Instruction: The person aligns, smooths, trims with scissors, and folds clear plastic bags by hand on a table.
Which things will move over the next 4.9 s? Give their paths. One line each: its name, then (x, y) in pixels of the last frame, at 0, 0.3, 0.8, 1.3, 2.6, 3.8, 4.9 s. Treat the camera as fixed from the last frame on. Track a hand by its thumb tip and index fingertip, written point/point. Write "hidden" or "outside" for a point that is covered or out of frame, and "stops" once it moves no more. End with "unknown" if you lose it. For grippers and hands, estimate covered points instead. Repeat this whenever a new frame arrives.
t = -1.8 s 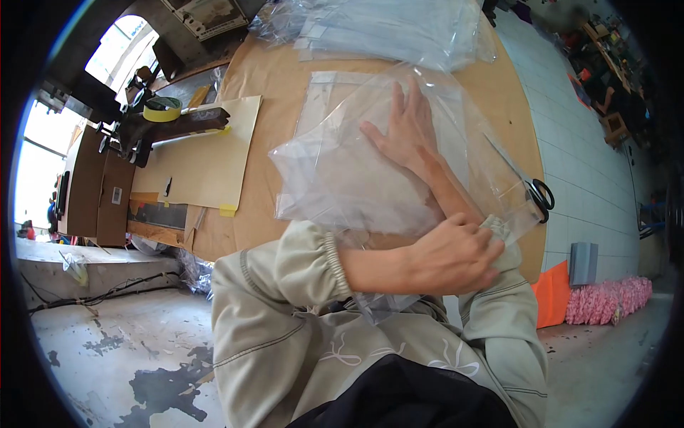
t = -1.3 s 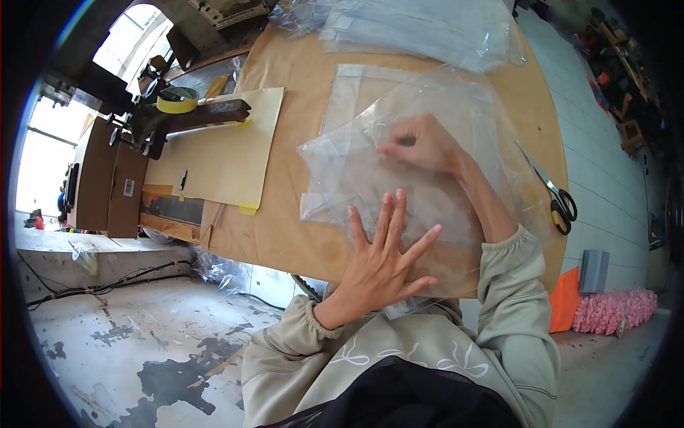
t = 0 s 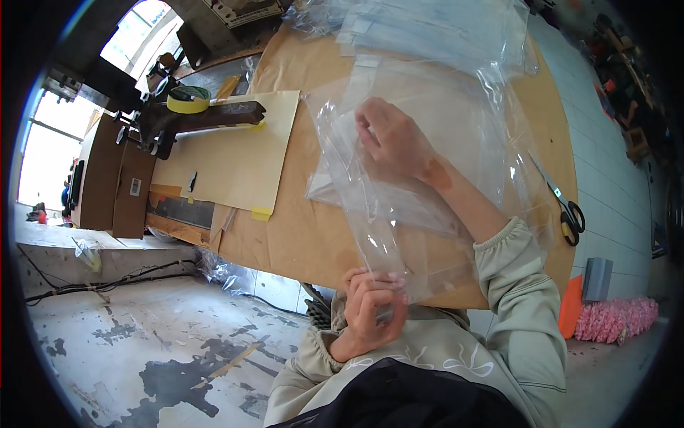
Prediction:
clear plastic bag: (422, 182) (420, 182) (416, 190) (402, 202) (420, 185) (421, 185) (427, 187)
left hand: (405, 295)/(396, 292) (386, 300)/(382, 312) (431, 332)/(341, 322) (350, 333)/(310, 278) (351, 289)/(343, 262) (344, 291)/(338, 255) (323, 110)/(330, 102)
right hand: (362, 136)/(348, 107) (350, 142)/(345, 101) (343, 137)/(331, 116) (323, 156)/(317, 141) (336, 113)/(336, 88) (322, 107)/(320, 95) (428, 310)/(413, 272)

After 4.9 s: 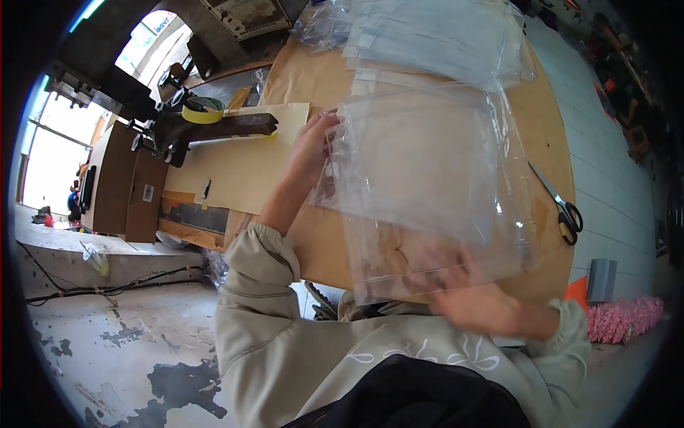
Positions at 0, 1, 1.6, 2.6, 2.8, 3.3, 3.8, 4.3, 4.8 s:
clear plastic bag: (430, 193) (431, 171) (430, 168) (437, 174) (443, 184) (444, 197) (448, 196) (451, 199) (455, 195)
left hand: (332, 122)/(338, 114) (368, 144)/(352, 109) (367, 143)/(360, 112) (381, 153)/(381, 121) (380, 155)/(381, 123) (471, 101)/(469, 87) (469, 116)/(462, 95) (466, 111)/(461, 97) (474, 94)/(463, 103)
right hand: (432, 307)/(418, 272) (385, 95)/(381, 90) (370, 102)/(370, 100) (384, 121)/(373, 103) (398, 118)/(391, 95) (511, 111)/(495, 101) (490, 127)/(493, 113) (485, 121)/(484, 117) (492, 120)/(488, 122)

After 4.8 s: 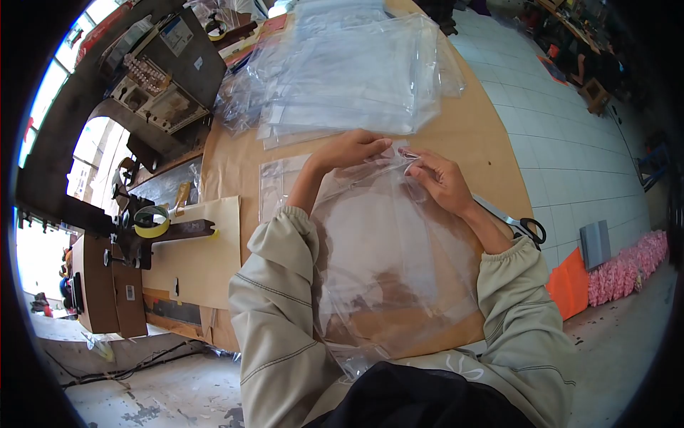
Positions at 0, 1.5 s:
left hand: (390, 144)/(384, 153) (391, 148)/(393, 141)
right hand: (412, 169)/(410, 171) (413, 153)/(416, 154)

